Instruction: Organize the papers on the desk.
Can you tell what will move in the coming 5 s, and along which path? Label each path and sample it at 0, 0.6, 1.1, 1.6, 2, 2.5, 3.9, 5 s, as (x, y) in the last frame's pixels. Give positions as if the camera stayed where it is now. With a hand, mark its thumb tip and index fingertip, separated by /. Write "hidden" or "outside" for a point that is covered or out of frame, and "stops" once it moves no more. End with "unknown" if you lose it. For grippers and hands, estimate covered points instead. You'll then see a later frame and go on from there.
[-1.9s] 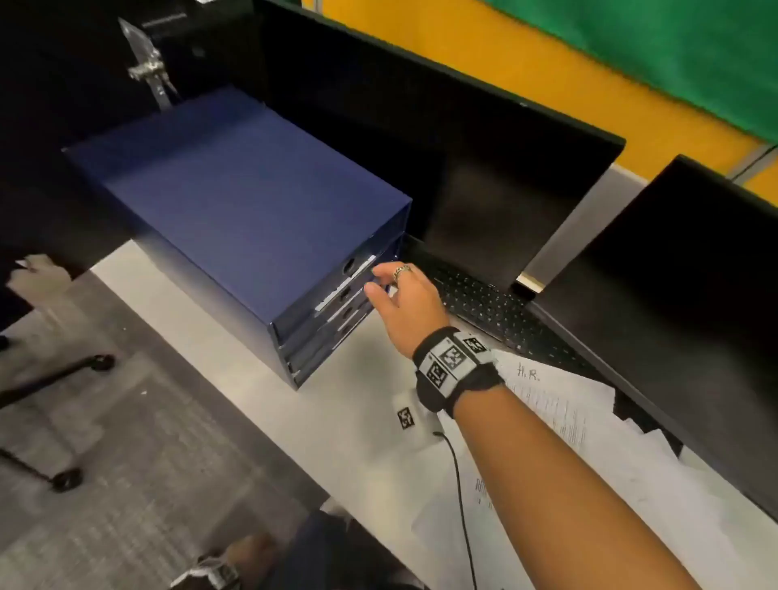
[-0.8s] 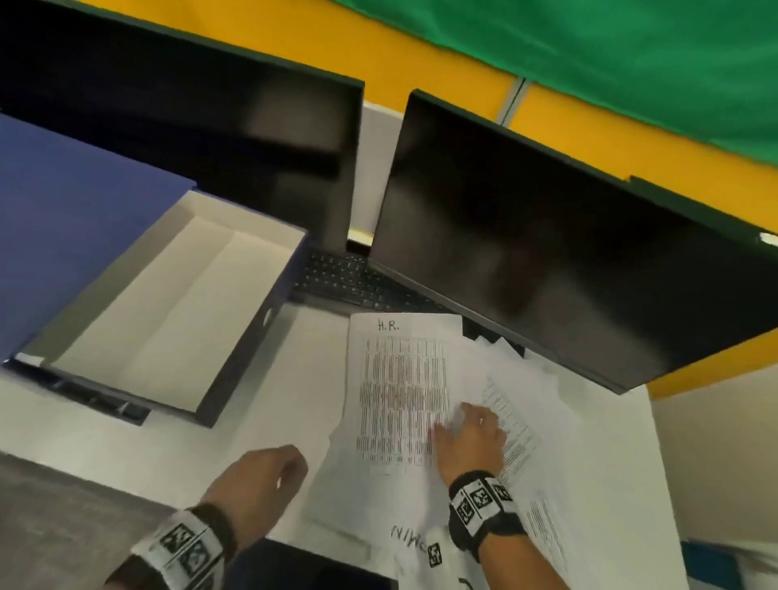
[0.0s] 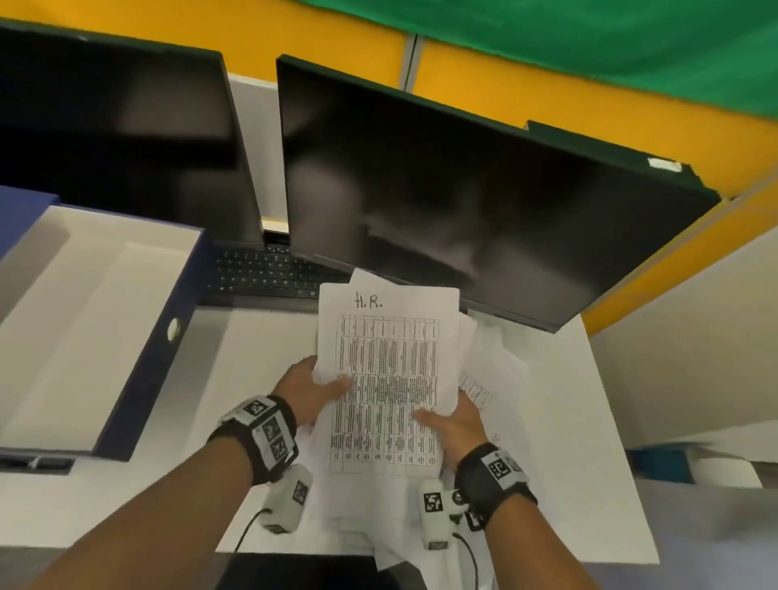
main stack of white papers: (387, 389) (334, 391) (328, 386) (331, 405) (346, 390) (320, 382) (343, 386) (328, 400)
sheaf of printed table sheets: (489, 383) (489, 383) (416, 371) (464, 273) hidden hidden hidden hidden
left hand: (351, 376)/(337, 369) (290, 372)/(287, 361) (279, 372)/(277, 360) (297, 379)/(291, 373) (310, 358)/(291, 363) (275, 372)/(273, 356) (278, 358)/(288, 378) (273, 379)/(257, 360)
right hand: (409, 415)/(423, 389) (422, 398)/(487, 393) (408, 399)/(468, 384) (506, 291)/(531, 263) (378, 368)/(398, 332) (431, 421)/(470, 383) (405, 347)/(422, 321) (424, 412)/(448, 409)

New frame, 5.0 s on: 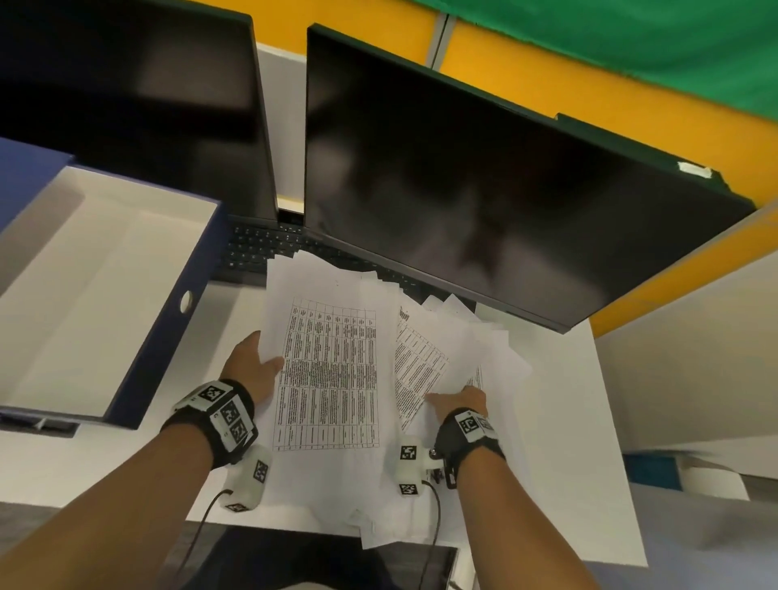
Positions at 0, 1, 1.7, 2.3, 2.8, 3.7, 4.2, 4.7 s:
main stack of white papers: (331, 383) (320, 387) (326, 380) (316, 377) (315, 375) (344, 371) (328, 367) (353, 258)
sheaf of papers headed Admin in black: (432, 365) (470, 272) hidden hidden hidden hidden hidden hidden
sheaf of papers headed I.T.: hidden hidden (455, 408) (455, 408) (442, 414) (349, 361) hidden hidden
left hand: (278, 359)/(263, 338) (284, 357)/(285, 345) (294, 359)/(268, 347) (281, 379)/(276, 364) (276, 376)/(274, 362) (271, 358)/(264, 363) (279, 366)/(274, 343) (276, 301)/(270, 284)
right hand: (427, 402)/(450, 401) (517, 282)/(537, 249) (381, 373)/(400, 348) (453, 409)/(505, 395) (437, 408)/(502, 393) (406, 329)/(425, 314) (369, 372)/(397, 354) (438, 295)/(433, 293)

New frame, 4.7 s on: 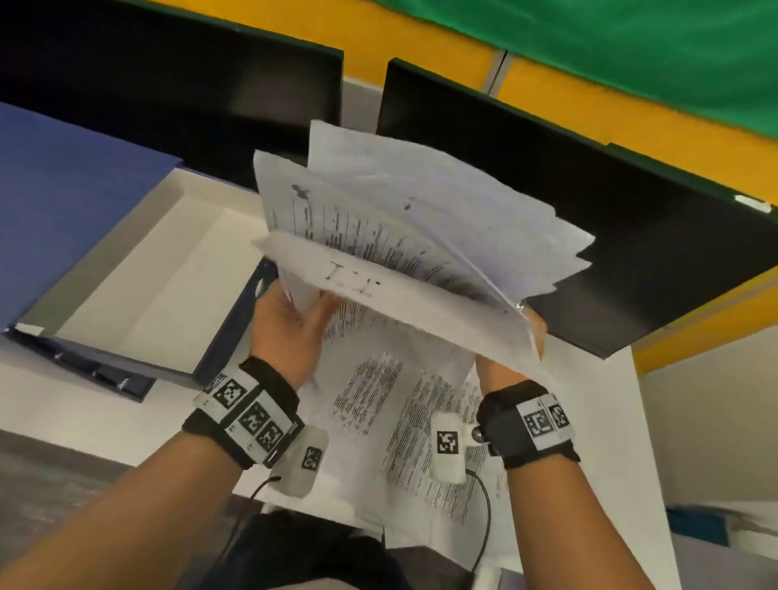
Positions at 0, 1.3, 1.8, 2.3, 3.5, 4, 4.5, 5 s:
main stack of white papers: (407, 262) (392, 250) (394, 247) (385, 283) (380, 371) (377, 369) (376, 372) (367, 368)
sheaf of printed table sheets: (432, 420) (445, 411) (415, 435) (486, 404) hidden hidden hidden hidden
sheaf of printed table sheets: hidden hidden hidden hidden (481, 363) (473, 373) (473, 373) (485, 379)
left hand: (339, 293)/(336, 277) (340, 272)/(336, 269) (347, 270)/(342, 260) (339, 301)/(337, 295) (327, 360)/(323, 343) (324, 358)/(320, 343) (323, 361)/(318, 346) (315, 359)/(311, 344)
right hand: (481, 304)/(477, 302) (481, 404)/(501, 391) (420, 408)/(490, 379) (510, 388)/(530, 391) (481, 390)/(487, 393) (453, 399)/(500, 413) (462, 398)/(486, 403) (520, 381)/(528, 371)

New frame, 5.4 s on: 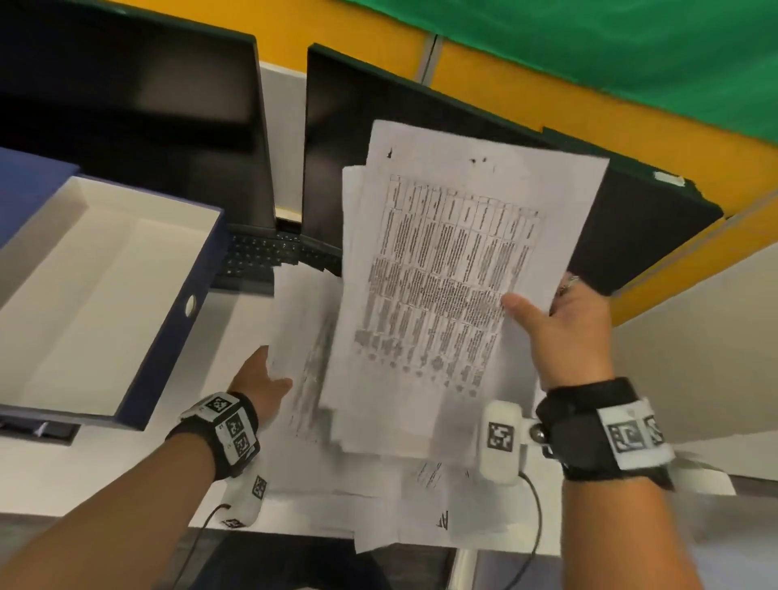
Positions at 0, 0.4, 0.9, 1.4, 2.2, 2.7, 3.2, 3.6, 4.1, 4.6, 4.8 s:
main stack of white papers: (310, 383) (342, 381) (326, 385) (318, 381) (290, 402) (351, 375) (334, 369) (382, 256) (365, 315) (354, 293) (328, 297)
sheaf of printed table sheets: hidden (455, 374) (442, 381) (437, 376) (425, 305) hidden hidden hidden hidden hidden hidden
left hand: (290, 377)/(280, 355) (308, 357)/(289, 362) (285, 382)/(276, 362) (277, 383)/(268, 365) (291, 357)/(288, 361) (301, 348)/(263, 349) (276, 362)/(277, 340) (293, 296)/(283, 264) (328, 330)/(307, 301) (309, 318)/(297, 304) (292, 310)/(283, 301)
right hand: (503, 295)/(514, 261) (395, 372)/(409, 351) (437, 399)/(483, 413) (418, 394)/(436, 399) (454, 319)/(469, 293) (409, 367)/(430, 335) (382, 372)/(415, 350) (431, 311)/(447, 309) (400, 336)/(422, 311) (402, 362)/(440, 348) (456, 402)/(504, 398)

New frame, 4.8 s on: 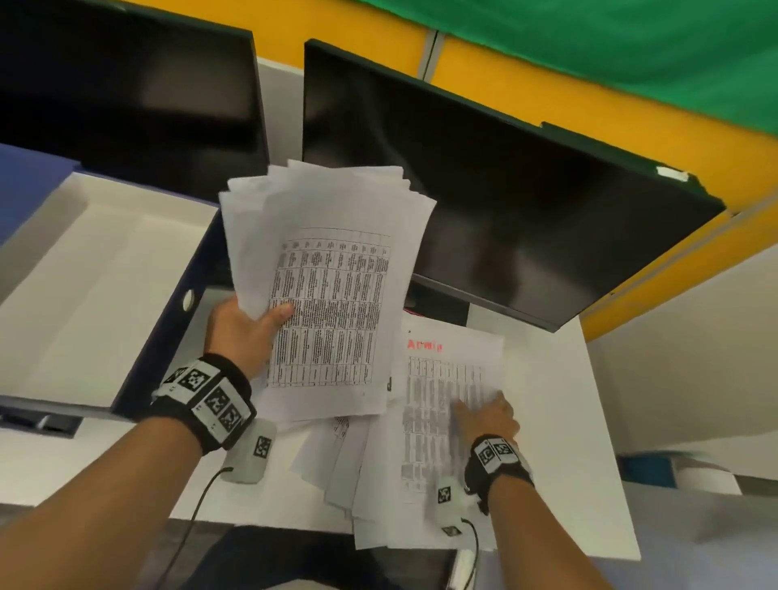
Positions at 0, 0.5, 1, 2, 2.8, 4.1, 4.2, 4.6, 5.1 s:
main stack of white papers: (326, 292) (319, 301) (324, 307) (341, 373) (321, 380) (330, 386) (330, 389) (332, 333) (351, 308)
papers headed ADMIN in red: (440, 420) (434, 404) (417, 413) hidden hidden hidden hidden hidden hidden
left hand: (289, 305)/(281, 297) (284, 312)/(274, 303) (291, 320)/(281, 310) (263, 336)/(261, 349) (276, 367)/(262, 352) (278, 336)/(257, 352) (291, 357)/(258, 351) (271, 338)/(272, 317) (289, 298)/(246, 259)
right hand: (455, 399)/(504, 395) (411, 412)/(484, 403) (454, 404)/(483, 403) (396, 344)/(408, 322) (446, 408)/(488, 406) (379, 370)/(405, 346) (374, 372)/(397, 347) (369, 353)/(393, 330) (392, 311)/(421, 280)

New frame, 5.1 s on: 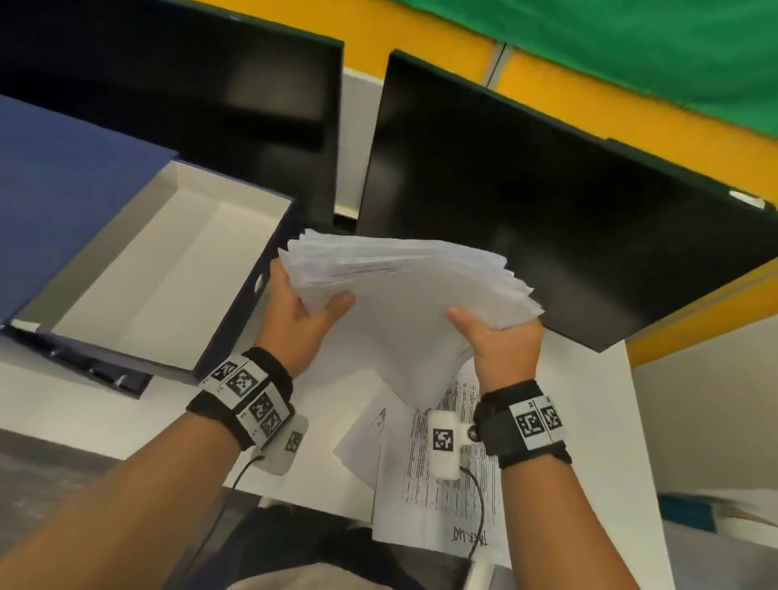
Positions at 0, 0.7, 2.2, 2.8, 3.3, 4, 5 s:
main stack of white papers: (407, 304) (396, 269) (387, 343) (352, 384) (385, 392) (377, 393) (338, 426)
papers headed Task List: (432, 456) (432, 456) (492, 413) (569, 287) hidden hidden hidden
sheaf of blank-backed papers: hidden hidden hidden hidden (499, 384) (482, 387) (497, 266)
left hand: (353, 288)/(313, 250) (358, 280)/(349, 257) (357, 325)/(344, 316) (336, 348)/(315, 342) (336, 366)/(312, 349) (323, 365)/(305, 345) (336, 361)/(328, 351)
right hand: (446, 311)/(475, 284) (463, 431)/(529, 423) (514, 417)/(525, 421) (585, 319)/(599, 311) (484, 391)/(525, 397) (455, 415)/(470, 423) (549, 285)/(569, 266)

